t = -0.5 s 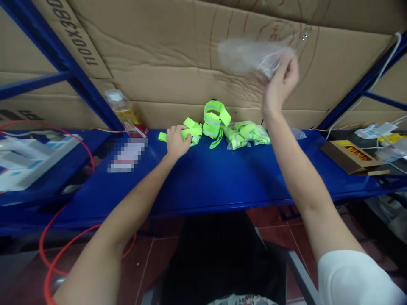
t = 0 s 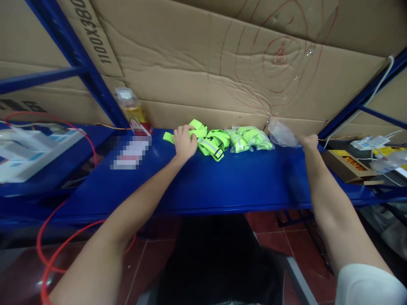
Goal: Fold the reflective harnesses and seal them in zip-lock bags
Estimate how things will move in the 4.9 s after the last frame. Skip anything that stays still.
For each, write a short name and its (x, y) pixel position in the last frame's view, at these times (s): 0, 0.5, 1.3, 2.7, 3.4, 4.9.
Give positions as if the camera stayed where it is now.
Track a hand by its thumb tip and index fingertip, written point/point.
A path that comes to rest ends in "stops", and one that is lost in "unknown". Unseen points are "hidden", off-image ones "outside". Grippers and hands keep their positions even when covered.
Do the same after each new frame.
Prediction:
neon green reflective harness: (240, 140) (242, 139) (235, 144) (233, 141) (235, 140) (229, 138)
clear zip-lock bag: (239, 141) (238, 140) (227, 143) (231, 143) (233, 141) (227, 138)
left hand: (194, 133)/(194, 129) (215, 156)/(222, 146) (212, 137)/(212, 143) (230, 154)/(222, 154) (228, 152)/(226, 154) (215, 135)/(213, 130)
right hand: (295, 121)/(298, 127) (243, 143)/(241, 130) (240, 136)/(234, 137) (228, 160)/(230, 159) (227, 155)/(230, 158) (245, 132)/(242, 135)

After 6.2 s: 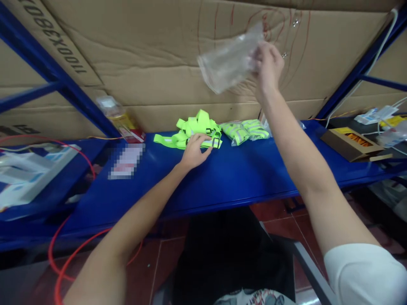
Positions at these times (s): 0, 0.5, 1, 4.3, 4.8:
neon green reflective harness: (235, 132) (235, 132) (233, 129) hidden (222, 145)
clear zip-lock bag: (235, 133) (235, 133) (232, 129) hidden (222, 145)

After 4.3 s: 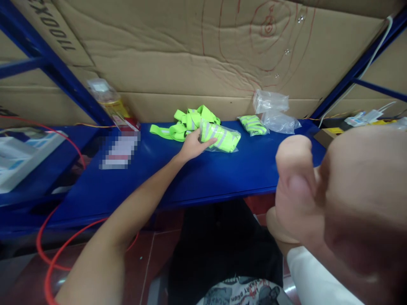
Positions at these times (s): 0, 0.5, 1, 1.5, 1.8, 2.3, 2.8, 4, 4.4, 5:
neon green reflective harness: hidden (222, 138) (222, 138) (217, 127) (222, 120) (226, 122) (226, 122) (225, 122) (225, 122) (223, 126)
clear zip-lock bag: hidden (222, 138) (222, 138) (217, 128) (220, 122) (224, 125) (224, 124) (223, 124) (223, 123) (222, 127)

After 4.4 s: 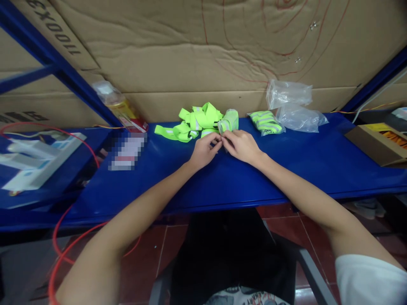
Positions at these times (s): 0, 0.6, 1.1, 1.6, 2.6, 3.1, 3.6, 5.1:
neon green reflective harness: (229, 122) (227, 127) (228, 132) (234, 128) (244, 122) stops
clear zip-lock bag: (228, 123) (227, 128) (229, 132) (238, 121) (289, 73) (311, 101) hidden (335, 121)
neon green reflective harness: (266, 123) (266, 123) (266, 123) (266, 123) (266, 123) (266, 123) (266, 123) (244, 128)
clear zip-lock bag: (266, 123) (266, 123) (266, 123) (266, 123) (266, 123) (266, 123) (266, 123) (240, 126)
left hand: (222, 143)/(222, 143) (218, 142)/(213, 143) (217, 137)/(207, 135) (220, 135)/(213, 133) (221, 139)/(216, 135) (222, 141)/(217, 136) (223, 143)/(219, 138) (218, 134)/(220, 127)
right hand: (223, 139)/(224, 141) (229, 143)/(231, 143) (239, 128)/(241, 118) (248, 107)/(254, 114) (321, 71)/(305, 80) (332, 113)/(336, 114) (303, 94)/(296, 98) (249, 109)/(239, 115)

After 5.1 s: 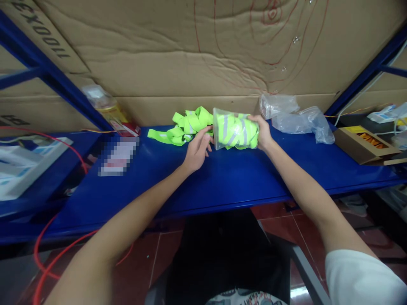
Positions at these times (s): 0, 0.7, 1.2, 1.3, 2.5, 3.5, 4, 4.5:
neon green reflective harness: (236, 131) (226, 140) (219, 141) (216, 134) stops
clear zip-lock bag: (232, 130) (222, 139) (215, 138) (213, 136) (221, 140) (217, 139) stops
left hand: (212, 137)/(214, 130) (210, 137)/(209, 137) (209, 134)/(205, 141) (210, 135)/(206, 140) (226, 152)/(222, 150) (223, 149)/(212, 148) (216, 146)/(210, 148) (214, 150)/(209, 154)
right hand: (241, 113)/(232, 119) (233, 127)/(233, 127) (214, 155)/(229, 148) (215, 154)/(228, 147) (220, 146)/(231, 153) (219, 143)/(224, 152) (217, 147)/(218, 154) (221, 152)/(226, 154)

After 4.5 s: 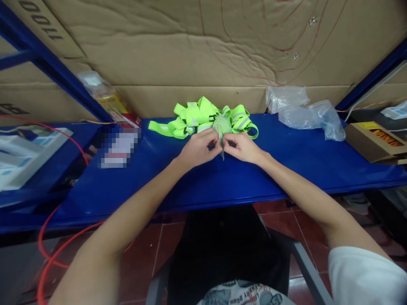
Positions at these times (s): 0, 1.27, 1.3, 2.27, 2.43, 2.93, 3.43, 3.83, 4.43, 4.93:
neon green reflective harness: (241, 120) (241, 120) (241, 120) (241, 120) (241, 120) (241, 120) (241, 120) (250, 117) (258, 121) (258, 123)
neon green reflective harness: (222, 126) (223, 120) (225, 119) (244, 83) (236, 91) (241, 133) (241, 133) (236, 134) (236, 128) (237, 121)
clear zip-lock bag: (222, 130) (222, 118) (224, 117) (255, 64) (251, 52) (283, 84) (302, 131) stops
left hand: (218, 144)/(212, 148) (207, 123)/(205, 119) (207, 124)/(206, 119) (211, 136)/(211, 126) (212, 136)/(210, 126) (216, 140)/(216, 130) (216, 141)/(218, 131) (216, 140)/(218, 132) (211, 140)/(204, 116) (225, 161)/(223, 126)
right hand: (225, 146)/(230, 149) (246, 108)/(238, 108) (249, 105)/(241, 105) (261, 44)/(256, 55) (255, 41)/(251, 50) (309, 72)/(311, 68) (331, 97)/(325, 97) (235, 145)/(237, 129) (236, 136)/(232, 123) (215, 167)/(213, 125)

